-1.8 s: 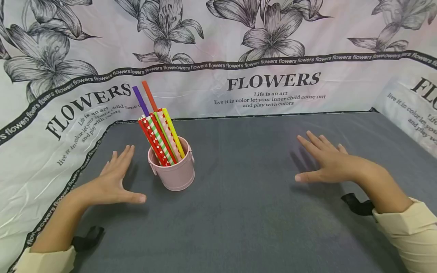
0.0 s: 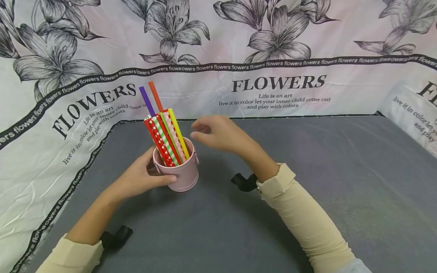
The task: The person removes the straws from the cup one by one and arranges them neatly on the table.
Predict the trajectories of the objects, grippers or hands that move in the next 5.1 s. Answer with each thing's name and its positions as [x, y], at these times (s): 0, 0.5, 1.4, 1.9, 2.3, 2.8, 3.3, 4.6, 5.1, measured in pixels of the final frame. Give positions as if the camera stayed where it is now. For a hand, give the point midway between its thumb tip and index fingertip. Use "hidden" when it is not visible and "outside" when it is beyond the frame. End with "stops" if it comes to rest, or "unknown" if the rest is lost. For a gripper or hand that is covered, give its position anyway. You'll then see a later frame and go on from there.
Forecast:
yellow straw: [180, 139] [181, 138] [183, 141] [184, 135] [191, 122] [204, 96] [223, 97] [231, 122] [230, 130]
right hand: [196, 133] [182, 137] [190, 149] [190, 143] [193, 129] [203, 98] [222, 93] [233, 113] [232, 122]

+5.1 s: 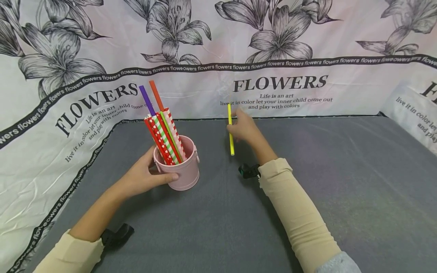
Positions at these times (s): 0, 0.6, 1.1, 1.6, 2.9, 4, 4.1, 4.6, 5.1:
yellow straw: [231, 130] [231, 136] [229, 139] stops
light green and white striped straw: [168, 144] [168, 144] [168, 144] [168, 144] [168, 144] [168, 144] [168, 144] [159, 145] [157, 145]
right hand: [233, 122] [233, 128] [231, 131] [231, 132] [227, 125] [174, 144] [173, 146] [170, 150] [167, 151]

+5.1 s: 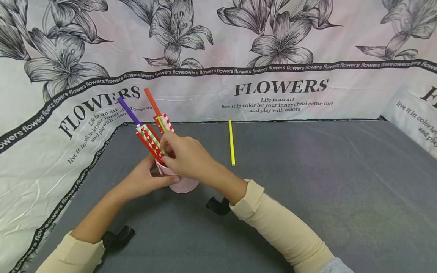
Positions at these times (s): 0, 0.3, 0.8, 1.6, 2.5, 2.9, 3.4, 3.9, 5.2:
light green and white striped straw: [158, 147] [159, 148] [163, 144] [163, 134] [191, 102] [221, 81] [241, 83] [247, 97] [248, 132]
right hand: [168, 154] [167, 157] [169, 151] [170, 144] [191, 98] [222, 79] [240, 78] [248, 89] [249, 125]

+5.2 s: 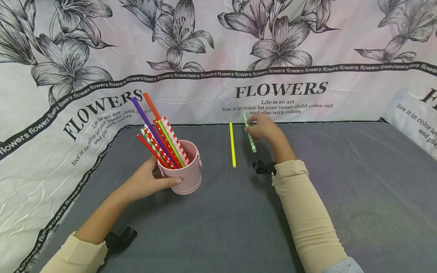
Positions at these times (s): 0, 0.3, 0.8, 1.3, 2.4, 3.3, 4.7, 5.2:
light green and white striped straw: [249, 133] [250, 137] [249, 143] [247, 145] [246, 140] stops
right hand: [249, 127] [249, 131] [250, 137] [249, 138] [239, 129] [179, 143] [173, 165] [174, 163]

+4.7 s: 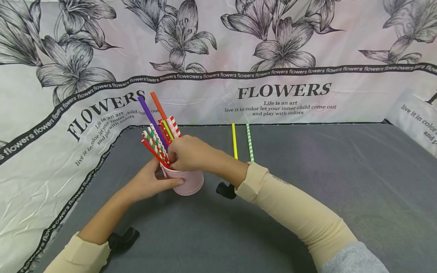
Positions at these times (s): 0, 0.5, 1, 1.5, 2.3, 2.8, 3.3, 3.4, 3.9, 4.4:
red straw with white hearts: [160, 151] [162, 149] [162, 137] [172, 128] [198, 120] [216, 126] [239, 130] [242, 131] [251, 137] [260, 141]
right hand: [176, 167] [177, 165] [175, 156] [175, 135] [199, 114] [218, 120] [241, 123] [243, 124] [253, 130] [261, 136]

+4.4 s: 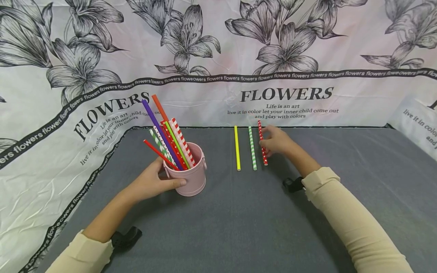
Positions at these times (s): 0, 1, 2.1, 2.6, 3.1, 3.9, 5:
pale pink patterned straw: [181, 146] [181, 146] [181, 146] [181, 146] [181, 146] [174, 148] [184, 133]
right hand: [264, 138] [266, 142] [265, 139] [227, 137] [188, 140] [183, 157] [188, 141]

